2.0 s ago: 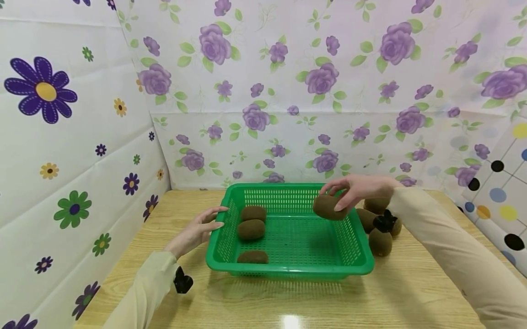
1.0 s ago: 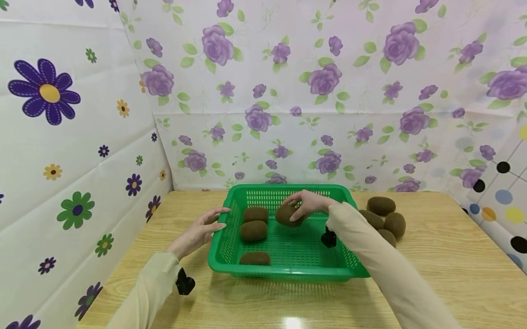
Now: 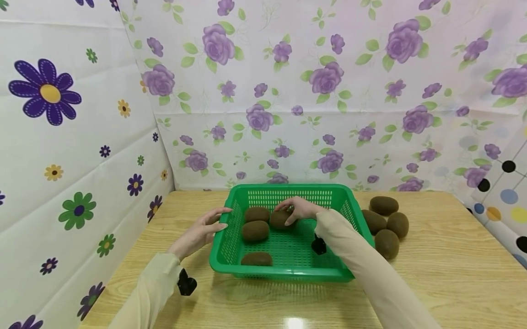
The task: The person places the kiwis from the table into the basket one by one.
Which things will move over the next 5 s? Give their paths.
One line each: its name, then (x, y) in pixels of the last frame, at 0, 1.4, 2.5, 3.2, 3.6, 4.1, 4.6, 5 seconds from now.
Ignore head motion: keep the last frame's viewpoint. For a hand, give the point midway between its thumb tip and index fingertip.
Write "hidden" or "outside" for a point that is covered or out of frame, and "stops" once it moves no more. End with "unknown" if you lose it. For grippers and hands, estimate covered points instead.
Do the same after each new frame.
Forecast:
brown kiwi: (398, 225) (398, 225) (398, 225) (398, 225) (400, 225) (400, 225) (405, 222) (410, 211)
right hand: (277, 215) (303, 189) (376, 201) (397, 212) (395, 216) (392, 216) (398, 214) (405, 203)

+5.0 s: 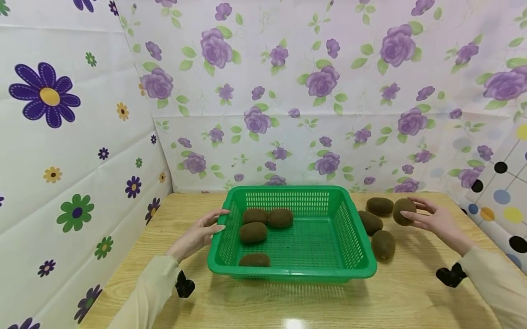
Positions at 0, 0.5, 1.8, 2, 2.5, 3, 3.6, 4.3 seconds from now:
brown kiwi: (404, 211) (384, 196) (301, 204) (300, 209) (302, 218) (302, 222) stops
right hand: (401, 204) (382, 189) (297, 196) (295, 203) (296, 210) (296, 214) (300, 208) (321, 191)

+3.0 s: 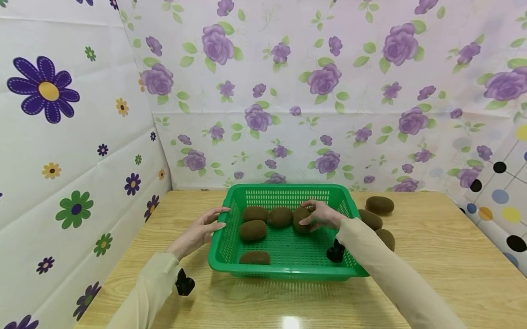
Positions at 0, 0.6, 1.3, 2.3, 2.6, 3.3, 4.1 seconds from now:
right hand: (296, 212) (300, 207) (322, 190) (380, 219) (384, 227) (378, 234) (384, 236)

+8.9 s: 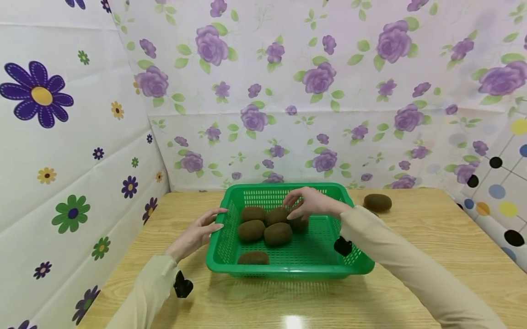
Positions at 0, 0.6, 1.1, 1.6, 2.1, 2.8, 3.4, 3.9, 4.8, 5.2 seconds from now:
brown kiwi: (368, 218) (368, 218) (368, 218) (368, 218) (368, 218) (368, 217) (372, 214) (376, 200) (364, 191) (351, 193)
right hand: (282, 210) (316, 185) (350, 187) (364, 197) (362, 208) (359, 211) (364, 208) (371, 195) (358, 186) (345, 189)

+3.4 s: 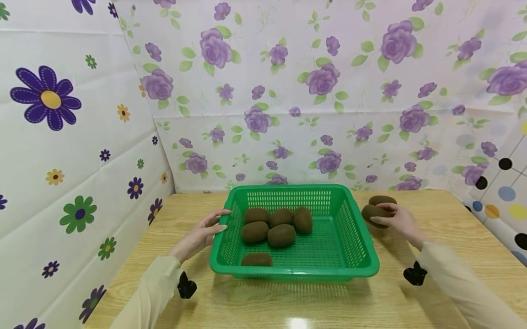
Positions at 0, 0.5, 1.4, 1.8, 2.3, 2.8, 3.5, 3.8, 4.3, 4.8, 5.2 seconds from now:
brown kiwi: (376, 216) (381, 201) (368, 193) (355, 194) (332, 206) (310, 215) (297, 237) (297, 244) (298, 253) (301, 256) (302, 256)
right hand: (369, 210) (375, 197) (362, 188) (349, 190) (328, 202) (304, 210) (290, 233) (289, 240) (288, 247) (293, 245) (304, 227)

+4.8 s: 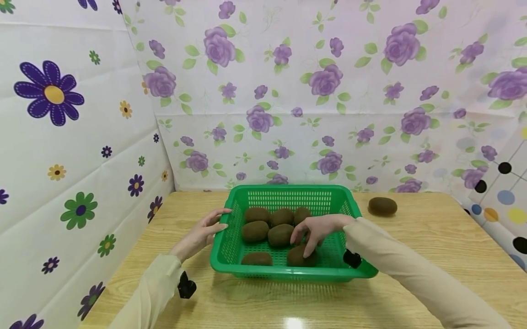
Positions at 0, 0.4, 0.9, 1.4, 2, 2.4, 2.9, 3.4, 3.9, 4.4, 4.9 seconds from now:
brown kiwi: (382, 207) (382, 207) (382, 207) (382, 207) (382, 207) (382, 207) (388, 206) (385, 207) (387, 208) (386, 200) (386, 195)
right hand: (294, 245) (304, 227) (338, 197) (364, 196) (381, 200) (383, 202) (381, 204) (378, 205) (376, 205) (380, 199) (379, 194)

